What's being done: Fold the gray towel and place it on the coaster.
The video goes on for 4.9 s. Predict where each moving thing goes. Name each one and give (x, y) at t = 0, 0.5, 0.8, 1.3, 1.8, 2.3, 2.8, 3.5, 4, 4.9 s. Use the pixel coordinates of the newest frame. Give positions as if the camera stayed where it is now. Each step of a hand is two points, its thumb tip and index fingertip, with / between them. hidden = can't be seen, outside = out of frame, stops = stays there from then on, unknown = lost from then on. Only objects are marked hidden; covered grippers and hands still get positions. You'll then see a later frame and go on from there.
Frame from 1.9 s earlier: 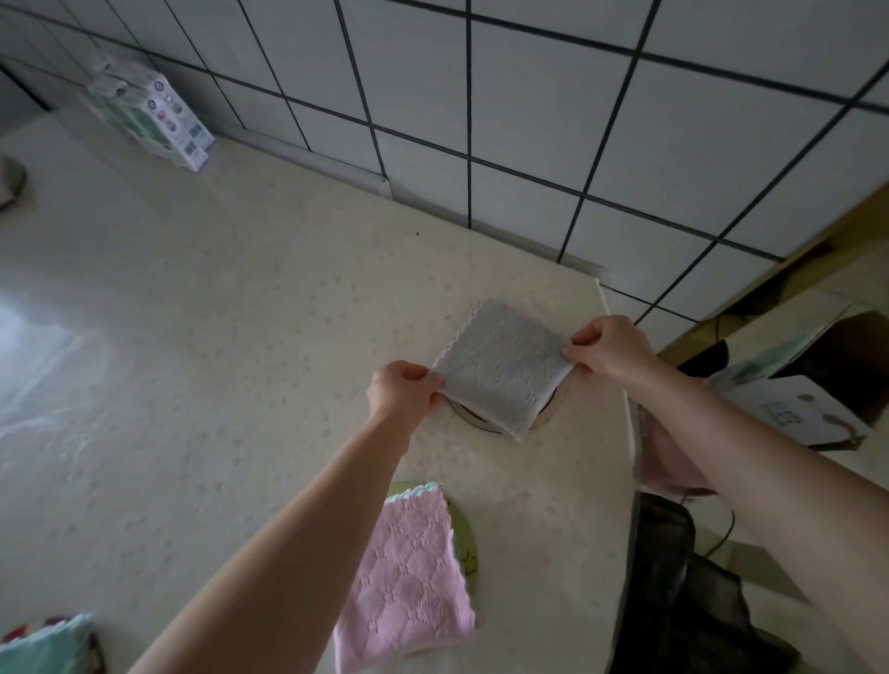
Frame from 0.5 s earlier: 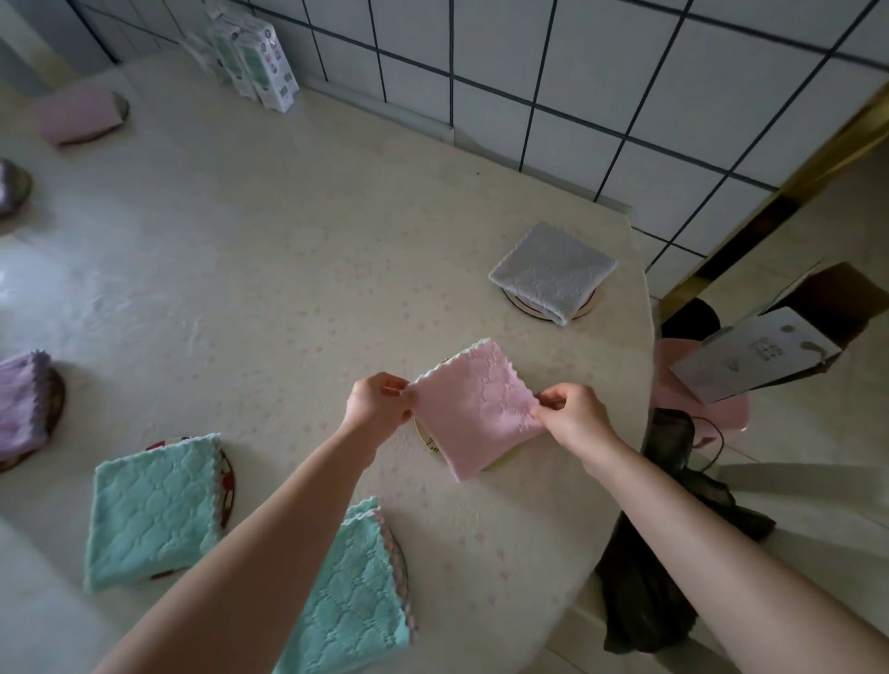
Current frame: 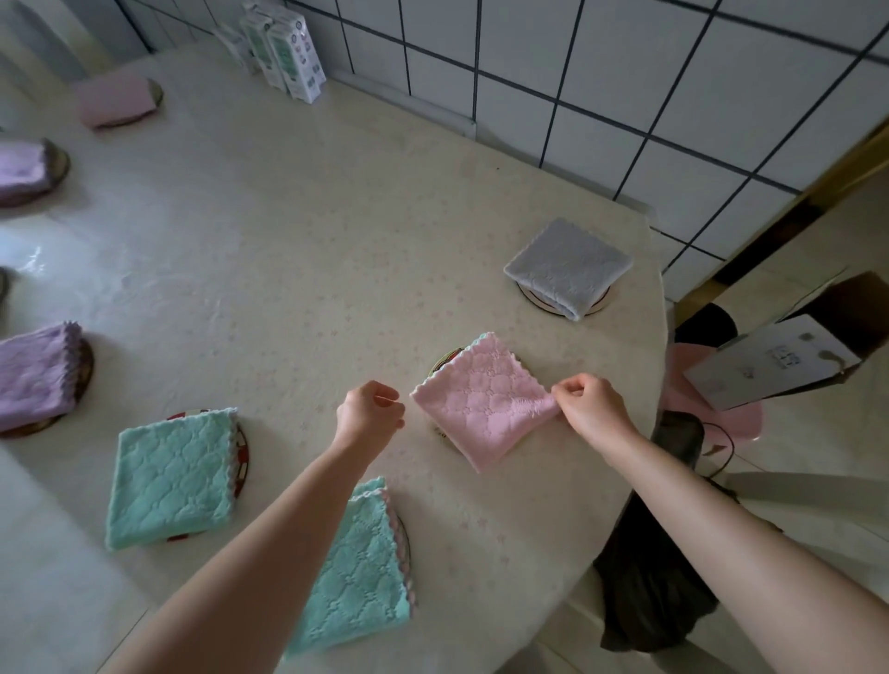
mint green towel with pink trim: (358, 570) (358, 570) (349, 565) (344, 562) (343, 563) (347, 565) (338, 579) (333, 573) stops
left hand: (394, 407)/(396, 396) (284, 515)/(289, 500) (278, 547)/(274, 530) (276, 546)/(265, 551) (296, 595)/(286, 600) (296, 557)/(305, 542) (296, 543)/(302, 524) (288, 541)/(295, 520) (227, 509)/(235, 491) (131, 510)/(118, 519)
right hand: (558, 390)/(557, 394) (481, 519)/(475, 512) (402, 545)/(413, 533) (389, 542)/(404, 529) (388, 558)/(394, 569) (380, 592)/(385, 602) (372, 613)/(384, 611) (393, 574)/(403, 574) (343, 548)/(355, 524) (210, 486)/(206, 498)

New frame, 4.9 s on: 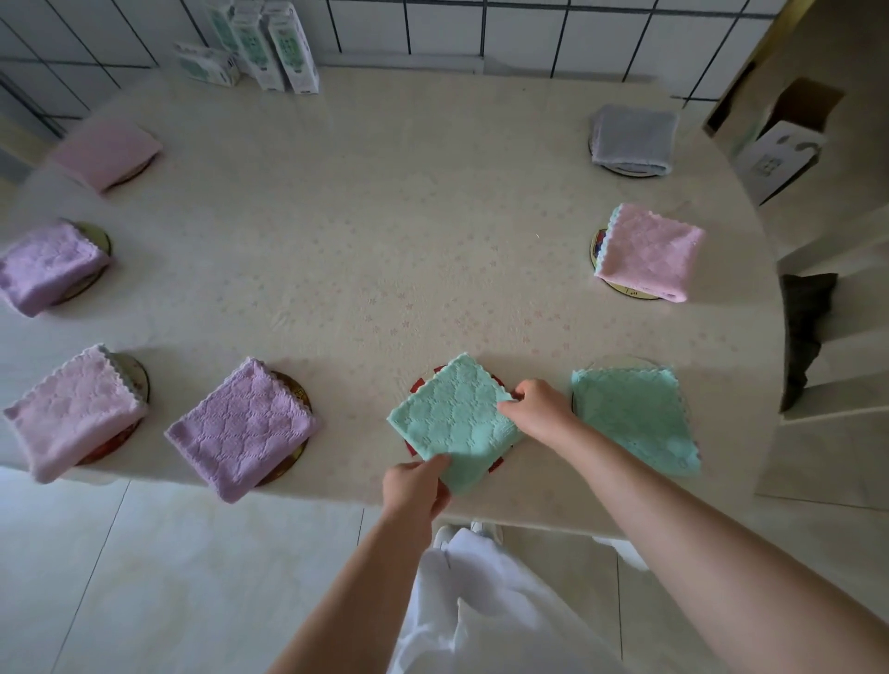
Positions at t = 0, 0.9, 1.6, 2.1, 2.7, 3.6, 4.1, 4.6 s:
purple quilted towel: (240, 428) (240, 428) (240, 428) (240, 428) (238, 429) (244, 422) (242, 424) (197, 426)
left hand: (448, 462)/(446, 472) (420, 432)/(414, 422) (370, 441)/(369, 436) (221, 460)/(213, 457) (228, 476)/(226, 482) (196, 433)/(197, 422) (194, 446)/(193, 443) (83, 428)/(85, 414)
right hand: (506, 407)/(512, 414) (508, 446)/(507, 440) (513, 387)/(507, 376) (357, 388)/(352, 384) (273, 399)/(294, 401) (290, 439)/(300, 438) (297, 434)/(307, 436) (228, 393)/(231, 389)

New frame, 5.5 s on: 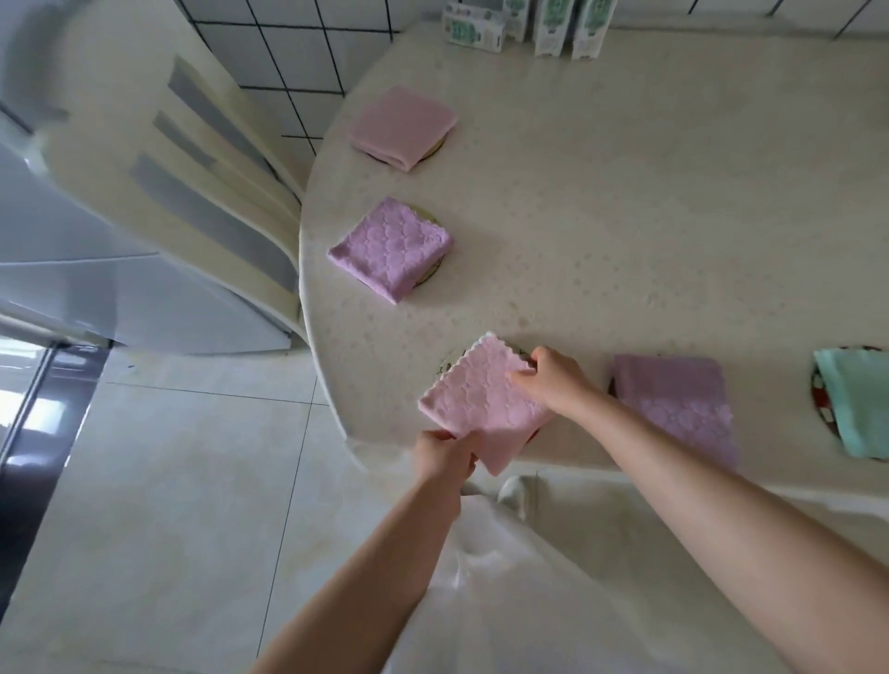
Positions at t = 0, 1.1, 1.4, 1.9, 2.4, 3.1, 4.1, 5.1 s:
purple quilted towel: (390, 249) (390, 249) (390, 249) (390, 249) (390, 249) (384, 247) (392, 237) (395, 231)
left hand: (485, 444)/(476, 445) (449, 396)/(435, 374) (447, 414)/(434, 399) (409, 385)/(410, 372) (379, 288)/(371, 286) (389, 279)/(380, 282) (358, 251)/(347, 253) (397, 148)/(394, 153)
right hand: (510, 372)/(532, 372) (520, 422)/(531, 407) (524, 431)/(535, 407) (539, 385)/(544, 374) (477, 252)/(474, 245) (414, 221)/(431, 235) (429, 251)/(441, 251) (443, 113)/(454, 102)

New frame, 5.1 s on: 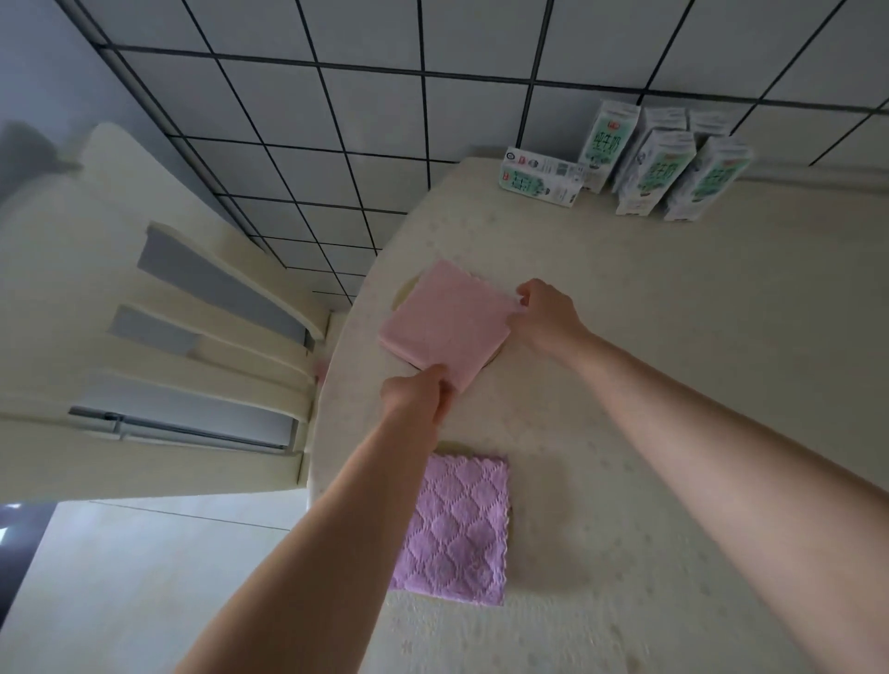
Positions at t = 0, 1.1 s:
left hand: (448, 370)/(444, 380) (403, 323)/(400, 292)
right hand: (511, 317)/(521, 291) (490, 337)/(496, 329)

